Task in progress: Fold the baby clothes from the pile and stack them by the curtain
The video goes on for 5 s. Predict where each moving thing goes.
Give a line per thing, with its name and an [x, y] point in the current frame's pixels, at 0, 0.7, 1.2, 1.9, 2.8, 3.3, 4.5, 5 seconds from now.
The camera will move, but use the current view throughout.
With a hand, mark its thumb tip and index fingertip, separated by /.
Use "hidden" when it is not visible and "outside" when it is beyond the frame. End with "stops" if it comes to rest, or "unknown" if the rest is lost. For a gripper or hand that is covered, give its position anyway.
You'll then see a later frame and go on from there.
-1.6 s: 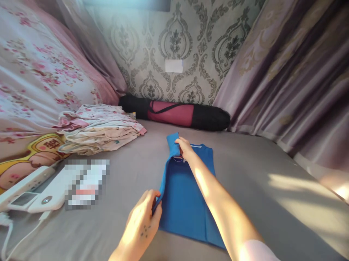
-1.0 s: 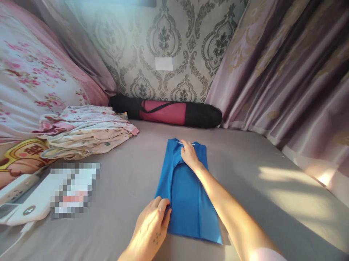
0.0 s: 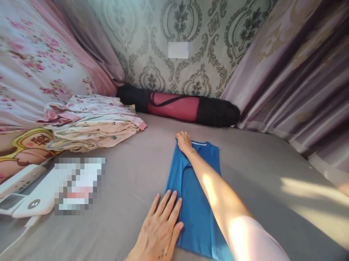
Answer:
blue baby shirt: [195, 190] [195, 190] [195, 190] [195, 190] [195, 190] [195, 190] [199, 192] [201, 182]
left hand: [180, 224]/[185, 199] [183, 225]/[187, 201] [175, 218]/[182, 204] [149, 202]/[154, 191] [173, 227]/[177, 204] [183, 226]/[183, 198] [163, 231]/[185, 218] [177, 202]/[178, 204]
right hand: [179, 137]/[175, 137] [168, 144]/[172, 137] [177, 146]/[182, 139] [172, 161]/[177, 150] [182, 234]/[185, 202] [204, 233]/[206, 203] outside/[213, 236] [232, 215]/[218, 211]

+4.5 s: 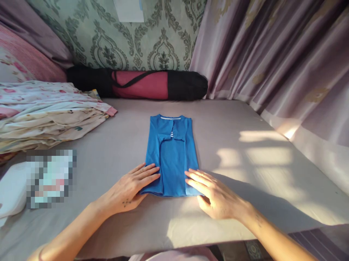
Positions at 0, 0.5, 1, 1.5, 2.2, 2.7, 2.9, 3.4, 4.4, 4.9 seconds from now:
blue baby shirt: [172, 154] [172, 145] stops
left hand: [146, 190]/[162, 176] [153, 165]/[156, 168] [151, 158]/[149, 154] [147, 162]/[148, 153] [164, 176]/[169, 159] [164, 178]/[169, 160] [161, 173]/[164, 154] [158, 167]/[159, 150] [162, 181]/[170, 163] [163, 176]/[168, 168]
right hand: [203, 195]/[185, 181] [197, 163]/[189, 164] [196, 160]/[194, 152] [198, 163]/[193, 159] [180, 177]/[173, 162] [182, 175]/[177, 159] [185, 171]/[182, 154] [188, 165]/[187, 149] [188, 178]/[182, 160] [187, 177]/[182, 158]

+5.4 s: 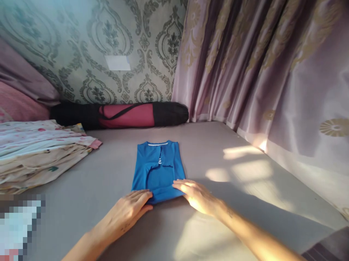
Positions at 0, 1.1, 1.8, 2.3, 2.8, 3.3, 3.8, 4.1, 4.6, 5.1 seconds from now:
blue baby shirt: [159, 173] [160, 195] [161, 175] [161, 176] stops
left hand: [148, 204]/[154, 197] [127, 229]/[131, 226] [140, 165]/[141, 168] [136, 174]/[131, 177] [139, 194]/[130, 205] [135, 203]/[128, 211] [157, 175]/[156, 165] [157, 177]/[155, 165] [157, 177]/[153, 165] [153, 176]/[147, 164]
right hand: [186, 191]/[171, 186] [195, 215]/[187, 211] [180, 160]/[180, 162] [188, 164]/[187, 168] [187, 182]/[187, 179] [189, 187]/[186, 186] [160, 177]/[158, 164] [160, 178]/[159, 165] [163, 174]/[163, 162] [173, 170]/[173, 158]

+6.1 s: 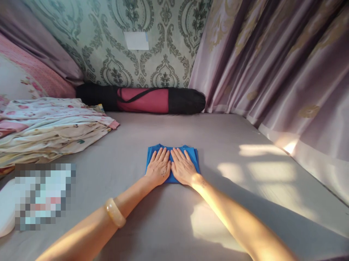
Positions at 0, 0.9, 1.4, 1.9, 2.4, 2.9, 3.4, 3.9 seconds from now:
blue baby shirt: [172, 164] [172, 164] [173, 165] [173, 165] [174, 140] [172, 167] stops
left hand: [170, 162]/[170, 152] [162, 158]/[157, 148] [158, 151]/[157, 146] [160, 151]/[156, 149] [152, 137]/[154, 130] [141, 179]/[156, 178] [169, 163]/[168, 152] [169, 164]/[167, 152]

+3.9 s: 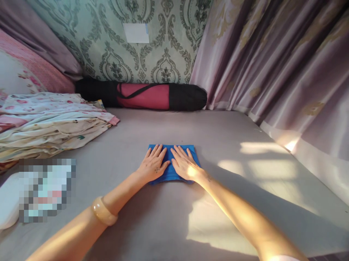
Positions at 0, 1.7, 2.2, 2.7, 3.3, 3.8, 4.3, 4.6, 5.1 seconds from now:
blue baby shirt: [171, 163] [170, 166] [186, 168] [222, 163] [281, 157] [285, 153] [283, 152] [290, 154] [290, 154]
left hand: [169, 161]/[167, 149] [148, 159]/[142, 163] unknown
right hand: [174, 160]/[172, 149] [197, 162]/[197, 169] [194, 165]/[200, 168] [228, 162]/[229, 162] [293, 158]/[287, 147] [292, 151]/[291, 143] [273, 150]/[277, 148] [269, 144]/[271, 142] [253, 144]/[253, 139]

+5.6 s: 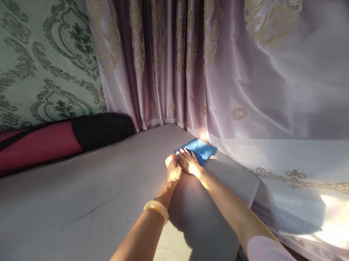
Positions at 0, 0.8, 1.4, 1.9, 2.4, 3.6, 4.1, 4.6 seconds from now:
pink and white patterned baby top: hidden hidden hidden hidden hidden [23, 243] [57, 227] [101, 215]
left hand: [177, 165]/[179, 157] [100, 215]/[106, 204] outside unknown
right hand: [179, 159]/[177, 152] [180, 158]/[177, 152] [141, 205]/[136, 193] [142, 206]/[137, 192] [140, 206]/[137, 192] [77, 214]/[78, 218] unknown

